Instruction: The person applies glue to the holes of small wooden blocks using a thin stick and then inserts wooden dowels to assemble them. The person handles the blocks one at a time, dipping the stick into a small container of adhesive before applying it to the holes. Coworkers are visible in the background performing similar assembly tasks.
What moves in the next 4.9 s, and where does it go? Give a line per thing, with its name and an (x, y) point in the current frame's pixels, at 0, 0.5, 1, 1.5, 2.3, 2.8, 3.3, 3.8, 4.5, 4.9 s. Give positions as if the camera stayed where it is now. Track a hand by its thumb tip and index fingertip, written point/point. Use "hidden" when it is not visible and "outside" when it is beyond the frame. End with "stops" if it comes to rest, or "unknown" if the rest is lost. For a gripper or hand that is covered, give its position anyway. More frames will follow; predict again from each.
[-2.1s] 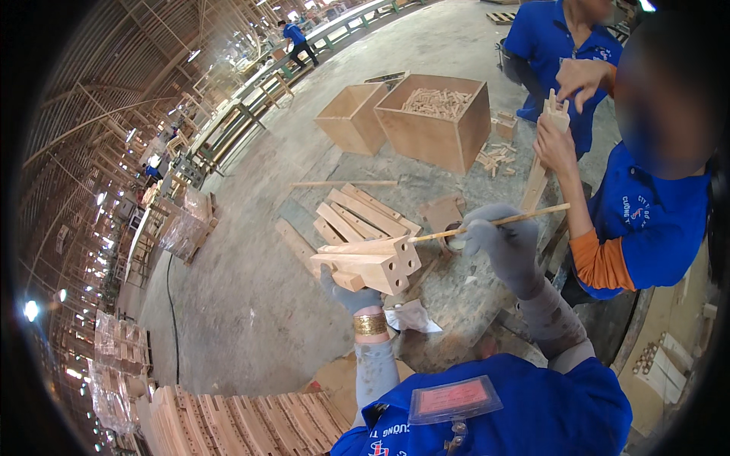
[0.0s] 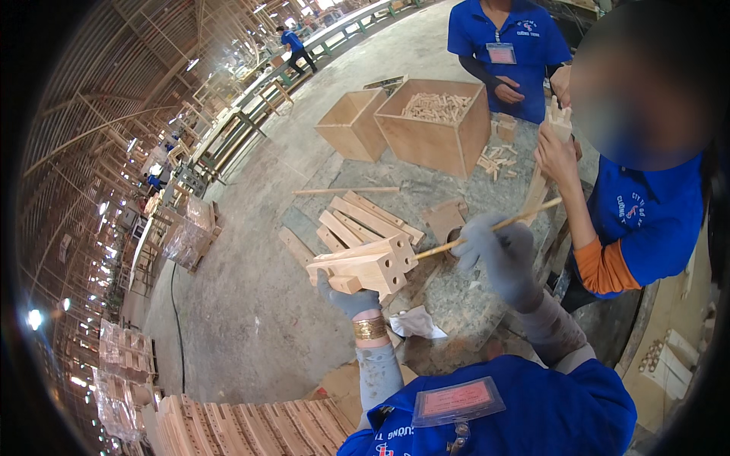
thin wooden glue stick: (488, 229) (464, 226) (467, 222) (473, 213) (470, 244) (472, 221) (475, 219) (481, 214) (459, 260) (468, 256)
left hand: (318, 274)/(332, 254) (312, 288)/(322, 269) (311, 288)/(320, 272) (335, 273)/(331, 264) (323, 277)/(333, 262) (320, 278)/(335, 260) (317, 288)/(326, 272) (323, 279)/(337, 260) stops
right hand: (475, 228)/(467, 235) (459, 230)/(469, 232) (463, 227)/(467, 234) (465, 207)/(455, 216) (452, 241)/(448, 245) (465, 226)/(472, 228) (467, 226)/(468, 235) (475, 208)/(464, 216) (436, 269)/(433, 267) (450, 261)/(443, 262)

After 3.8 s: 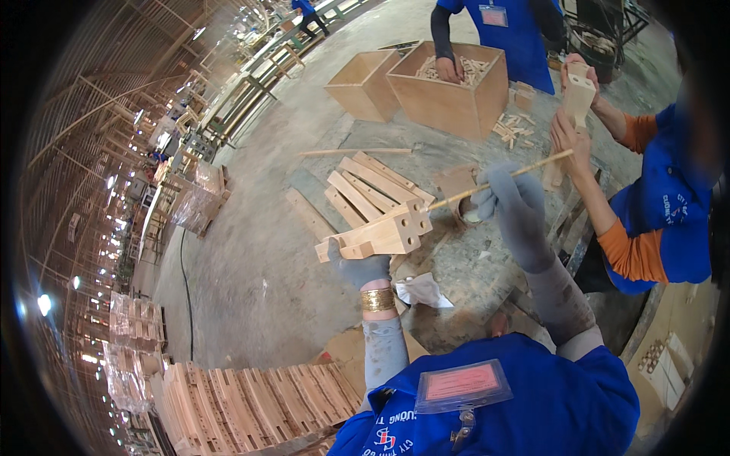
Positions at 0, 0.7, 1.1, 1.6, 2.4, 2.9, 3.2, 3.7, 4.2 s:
pair of drilled wooden blocks: (375, 234) (367, 237) (367, 232) (367, 239) (431, 165) (455, 141) (466, 151) stops
thin wooden glue stick: (498, 180) (474, 229) (483, 225) (475, 190) hidden hidden hidden (442, 251) (442, 251)
left hand: (328, 243)/(343, 223) (326, 244)/(343, 221) (322, 242)/(339, 220) (327, 246)/(337, 228) (437, 173)/(408, 153) (459, 136)/(458, 135) (416, 185)/(409, 170) (351, 239)/(351, 208) (358, 234)/(367, 215)
right hand: (491, 173)/(480, 181) (446, 237)/(443, 234) (462, 228)/(455, 229) (466, 194)/(473, 198) (475, 227)/(476, 225) (480, 235)/(479, 229) (458, 234)/(457, 232) stops

